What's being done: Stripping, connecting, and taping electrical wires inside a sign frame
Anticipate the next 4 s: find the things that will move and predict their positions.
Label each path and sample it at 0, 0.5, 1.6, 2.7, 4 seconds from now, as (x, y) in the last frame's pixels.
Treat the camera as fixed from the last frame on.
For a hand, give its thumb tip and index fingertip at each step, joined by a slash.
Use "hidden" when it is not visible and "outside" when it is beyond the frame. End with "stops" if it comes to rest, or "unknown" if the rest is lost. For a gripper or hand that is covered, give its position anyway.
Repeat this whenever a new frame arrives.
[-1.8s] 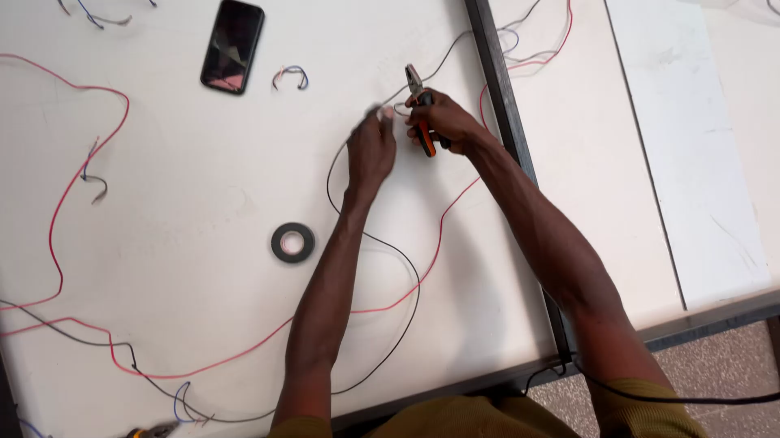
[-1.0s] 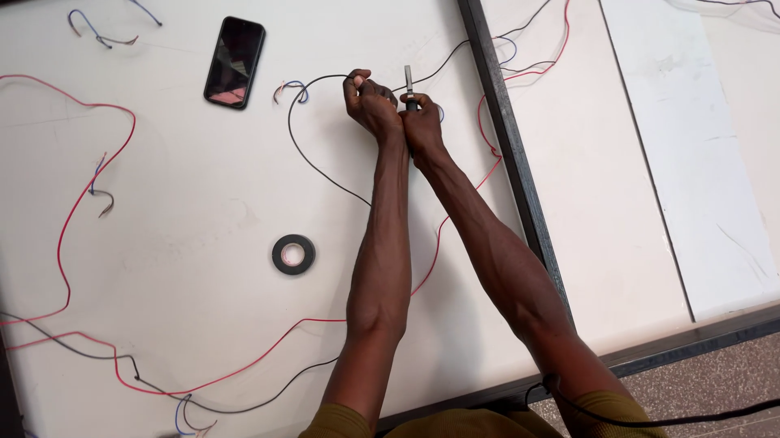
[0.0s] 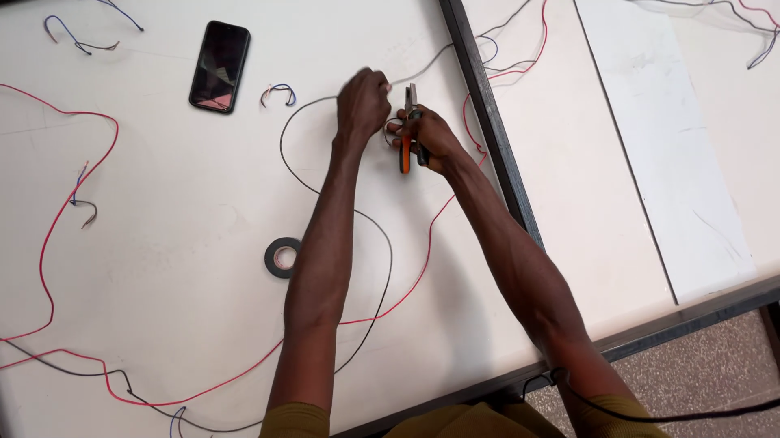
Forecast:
orange and black pliers: (411, 124) (410, 203) stops
long black wire: (283, 140) (298, 151) (295, 151) (287, 151) (293, 154)
left hand: (384, 84)/(382, 94) (382, 91)/(380, 99) (386, 102)/(382, 98) (376, 85)/(371, 85) (377, 86)/(380, 89)
right hand: (401, 129)/(399, 115) (455, 128)/(421, 111) (430, 85)/(438, 84) (373, 68)/(370, 66) (384, 85)/(386, 87)

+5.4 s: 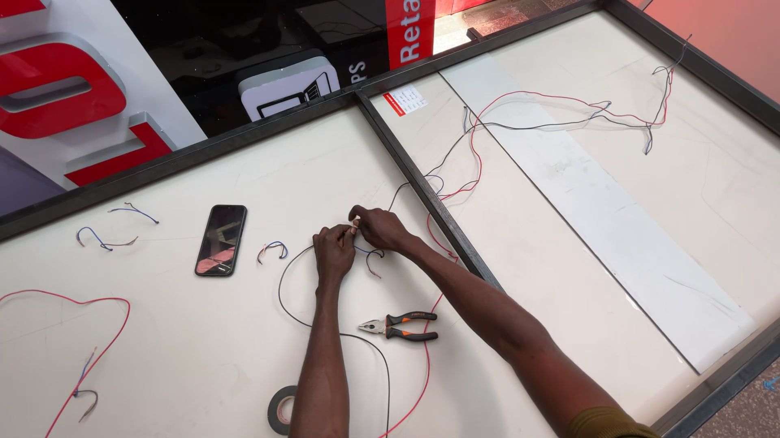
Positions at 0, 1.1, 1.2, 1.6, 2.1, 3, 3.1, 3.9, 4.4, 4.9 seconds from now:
right hand: (359, 223)/(353, 216) (356, 226)/(357, 224) (361, 224)/(358, 221) (359, 218)/(356, 211) (360, 219)/(359, 218) (356, 219)/(359, 221) (349, 220)/(351, 220) (355, 225)/(358, 234) (356, 223)/(358, 225) (346, 210)/(346, 210)

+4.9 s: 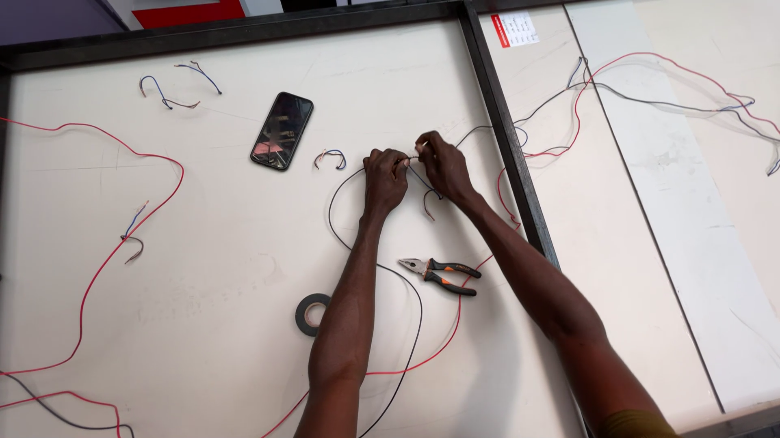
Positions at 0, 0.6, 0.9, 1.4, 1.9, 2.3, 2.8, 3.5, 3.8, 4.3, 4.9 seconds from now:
orange and black pliers: (438, 273) (438, 273) (438, 273) (438, 273) (438, 273) (430, 281) (504, 303) (489, 246) (472, 258) (469, 297) (476, 254)
long black wire: (329, 207) (332, 201) (338, 201) (389, 174) (373, 213) stops
long red wire: (459, 313) (459, 313) (459, 313) (459, 313) (459, 313) (459, 313) (439, 304) (448, 259) (463, 240) (438, 234) (440, 188)
left hand: (407, 159)/(409, 163) (410, 164)/(410, 169) (409, 163)/(411, 167) (364, 181)/(358, 188) (350, 203)/(337, 186) (474, 218)/(472, 214) (500, 231)/(491, 224) (447, 243)/(445, 241) (466, 217)/(469, 222) (452, 183)/(454, 180) (420, 195)/(429, 191)
right hand: (419, 145)/(418, 145) (413, 166)/(418, 176) (411, 165)/(415, 168) (413, 158)/(414, 167) (423, 238)/(423, 212) (417, 289)/(427, 264) (496, 293)/(483, 297) (460, 245)/(465, 233) (460, 247)/(463, 243) (446, 290)/(446, 295) (466, 243)/(459, 238)

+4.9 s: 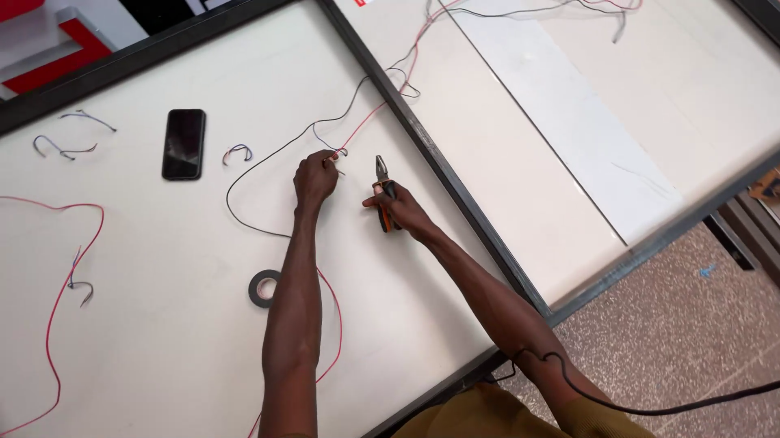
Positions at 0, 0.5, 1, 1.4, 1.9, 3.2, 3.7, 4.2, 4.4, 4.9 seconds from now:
orange and black pliers: (385, 192) (362, 184) (354, 196) (342, 210) (363, 222) stops
long red wire: (341, 148) (321, 150) (317, 178) (324, 210) (352, 206) (299, 175) (374, 92) (399, 90) (400, 69) (385, 48)
left hand: (329, 161)/(337, 156) (317, 154)/(320, 157) (319, 166)/(329, 162) (331, 182)/(336, 175) (348, 220)/(351, 195) (304, 195)/(290, 162) (373, 114)/(366, 92) (357, 82)/(354, 59) (387, 75)/(390, 54) (378, 77)/(380, 42)
right hand: (373, 186)/(372, 185) (353, 192)/(351, 184) (355, 209)/(350, 193) (347, 226)/(346, 201) (350, 197)/(351, 190) (305, 191)/(299, 172) (405, 108)/(399, 101) (401, 84)/(412, 76) (397, 73)/(395, 76) (381, 57)/(379, 50)

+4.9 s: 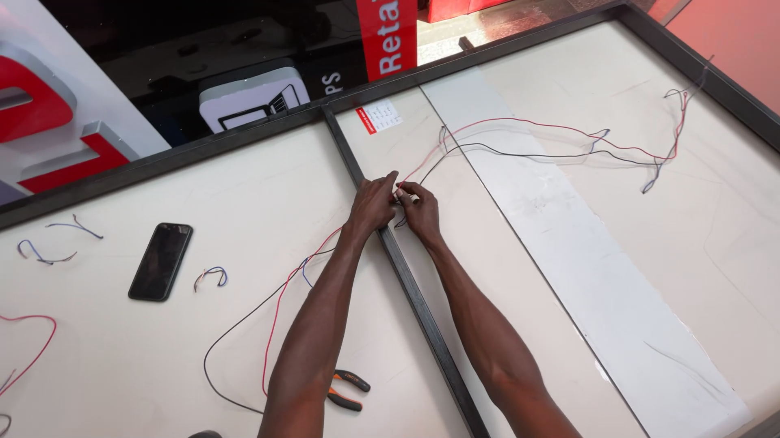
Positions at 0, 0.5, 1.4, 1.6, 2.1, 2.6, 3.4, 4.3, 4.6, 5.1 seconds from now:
long red wire: (400, 184) (354, 207) (275, 246) (276, 241) (286, 258) (300, 257) (299, 246) (303, 235) (300, 249) (314, 252)
short blue and brown wire: (306, 276) (306, 276) (306, 276) (306, 276) (304, 289) (315, 293) (301, 320) (291, 310) (251, 327) (201, 339)
left hand: (391, 206)/(397, 173) (353, 219)/(345, 211) (265, 254)/(266, 256) (265, 246)/(267, 251) (299, 270)/(301, 268) (317, 265)/(318, 257) (304, 260)/(301, 254) (296, 245)/(301, 236) (286, 259)/(293, 256) (292, 262)/(308, 256)
right hand: (396, 190)/(395, 182) (388, 194)/(392, 195) (385, 251)/(378, 240) (349, 290)/(341, 277) (324, 275)/(333, 281) (336, 275)/(326, 268) (346, 263)/(352, 272) (309, 225)/(310, 229) (309, 230)/(308, 235) (325, 235)/(321, 240)

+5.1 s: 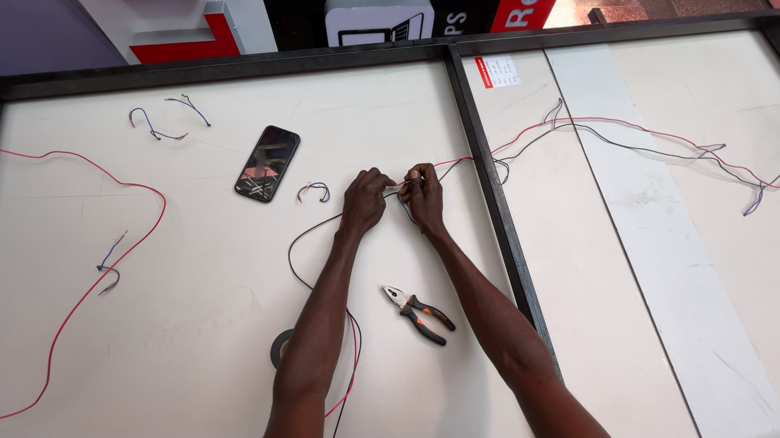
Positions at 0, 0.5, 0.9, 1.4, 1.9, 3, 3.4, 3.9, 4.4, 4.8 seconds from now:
orange and black pliers: (414, 311) (414, 311) (404, 302) (442, 228) (415, 196) (410, 188) (412, 185) (418, 181) (417, 222) (417, 264)
long red wire: (400, 184) (397, 180) (399, 177) (395, 159) (398, 169) (394, 166) (396, 177) (424, 154) (407, 159) (402, 166)
short blue and brown wire: (411, 214) (400, 232) (400, 232) (400, 232) (400, 232) (400, 232) (400, 232) (400, 232) (400, 232) (413, 194)
left hand: (376, 188)/(393, 186) (392, 182)/(394, 183) (391, 180)/(394, 181) (387, 160)/(392, 162) (393, 174)/(397, 175) (377, 152)/(391, 156) (372, 163)/(385, 164) (409, 173)/(411, 172) (399, 163)/(402, 165) (397, 173)/(399, 173)
right hand: (415, 170)/(408, 174) (420, 162)/(425, 148) (406, 334)/(406, 287) (432, 223)/(427, 216) (400, 199)/(399, 193) (401, 198)/(395, 190) (403, 196)/(400, 182) (408, 184)/(405, 177) (429, 249)/(417, 214) (417, 227)/(409, 216)

